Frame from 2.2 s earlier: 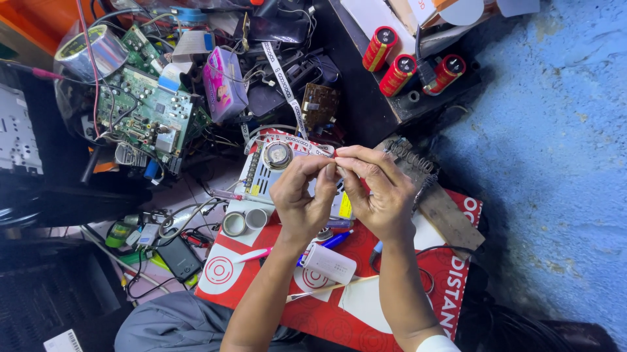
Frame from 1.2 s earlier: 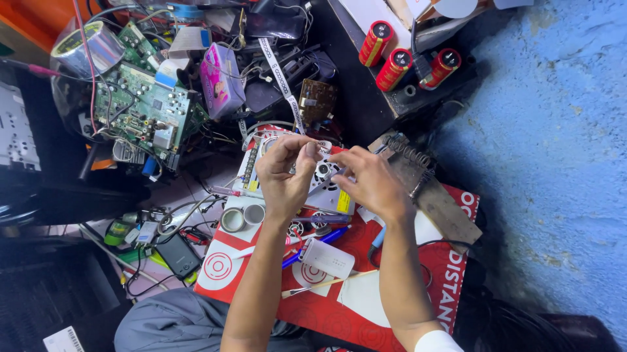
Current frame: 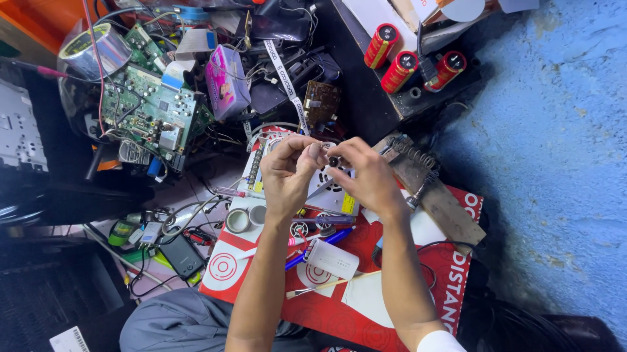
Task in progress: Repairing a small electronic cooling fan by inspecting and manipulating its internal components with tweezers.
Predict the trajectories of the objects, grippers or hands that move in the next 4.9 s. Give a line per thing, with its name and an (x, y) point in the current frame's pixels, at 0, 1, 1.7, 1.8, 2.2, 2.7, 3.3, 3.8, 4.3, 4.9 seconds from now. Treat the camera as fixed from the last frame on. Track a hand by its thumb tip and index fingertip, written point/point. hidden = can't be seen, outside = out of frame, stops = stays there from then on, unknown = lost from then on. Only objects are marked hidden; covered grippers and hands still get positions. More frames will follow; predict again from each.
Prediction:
small white fan motor housing with black round core: (335, 161) (352, 161) (354, 163) (353, 162) (354, 162) (354, 162) (355, 161) (354, 163) (355, 163) (360, 162)
left hand: (315, 145)/(323, 146) (338, 160)/(343, 158) (340, 160)/(345, 158) (341, 160)/(346, 159) (340, 160)/(346, 158) (342, 161)/(348, 156) (342, 162)/(349, 156) (338, 161)/(347, 155) (338, 164)/(347, 158) (340, 164)/(352, 154)
right hand: (330, 170)/(327, 154) (346, 170)/(351, 147) (343, 179)/(350, 147) (345, 179)/(350, 146) (345, 178)/(350, 145) (345, 178)/(351, 145) (345, 178)/(352, 142) (345, 180)/(352, 145) (348, 180)/(353, 148) (355, 181)/(360, 144)

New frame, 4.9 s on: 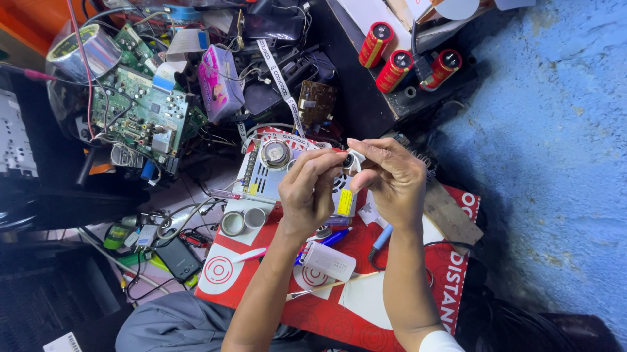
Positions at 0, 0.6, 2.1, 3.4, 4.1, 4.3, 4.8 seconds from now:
right hand: (348, 181)/(354, 143) (361, 180)/(350, 139) (373, 161)/(349, 144) (370, 160)/(350, 145) stops

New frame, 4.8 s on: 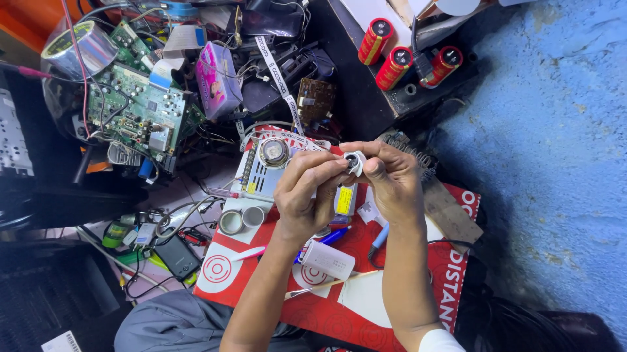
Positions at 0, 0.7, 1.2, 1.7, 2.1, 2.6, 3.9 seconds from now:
left hand: (343, 172)/(347, 163) (342, 172)/(347, 164) (341, 172)/(347, 165) (340, 172)/(346, 164) (338, 169)/(343, 160) (340, 160)/(343, 149) (330, 200)/(332, 202)
right hand: (369, 160)/(349, 147) (366, 159)/(346, 146) (364, 160)/(347, 146) (363, 167)/(352, 145) (359, 161)/(352, 141) (359, 159)/(351, 137) (372, 159)/(359, 136)

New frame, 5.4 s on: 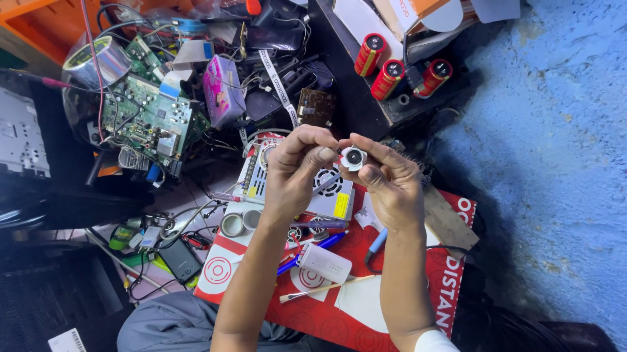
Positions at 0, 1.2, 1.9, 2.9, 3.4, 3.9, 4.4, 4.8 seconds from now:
small white fan motor housing with black round core: (353, 157) (358, 169) (361, 169) (358, 163) (360, 159) (361, 156) stops
left hand: (330, 147)/(335, 143) (350, 166)/(352, 163) (351, 170)/(354, 162) (355, 167)/(349, 160) (351, 166)/(347, 158) (352, 163)/(350, 156) (353, 163)/(350, 151) (354, 162)/(354, 149)
right hand: (360, 167)/(354, 137) (360, 181)/(363, 152) (356, 181)/(360, 151) (354, 173)/(355, 151) (363, 169)/(360, 142) (364, 164)/(362, 139) stops

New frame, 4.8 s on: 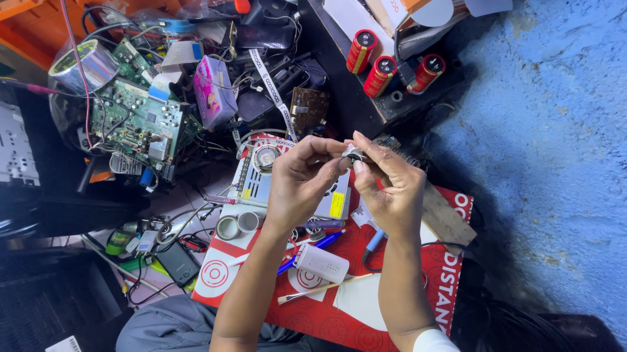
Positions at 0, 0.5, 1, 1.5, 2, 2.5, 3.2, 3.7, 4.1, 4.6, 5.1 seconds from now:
small white fan motor housing with black round core: (355, 154) (359, 148) (366, 155) (365, 157) (365, 155) (366, 158) (358, 157) (356, 158) (362, 162) (364, 166) (365, 167)
left hand: (347, 162)/(347, 148) (349, 157)/(350, 149) (352, 166)/(355, 158) (354, 169)/(355, 161) (351, 162)/(353, 157) (354, 166)/(355, 160) (348, 159)/(352, 154) (342, 156)/(349, 153) (341, 162)/(349, 158) (348, 165)/(352, 165) (352, 168)/(354, 168)
right hand: (358, 162)/(357, 135) (362, 159)/(359, 132) (368, 162)/(366, 138) (368, 164)/(363, 143) (366, 162)/(363, 137) (367, 163)/(363, 139) (359, 166)/(363, 133) (352, 169)/(363, 138) (359, 174)/(367, 146) (363, 178)/(368, 151) (360, 178)/(369, 151)

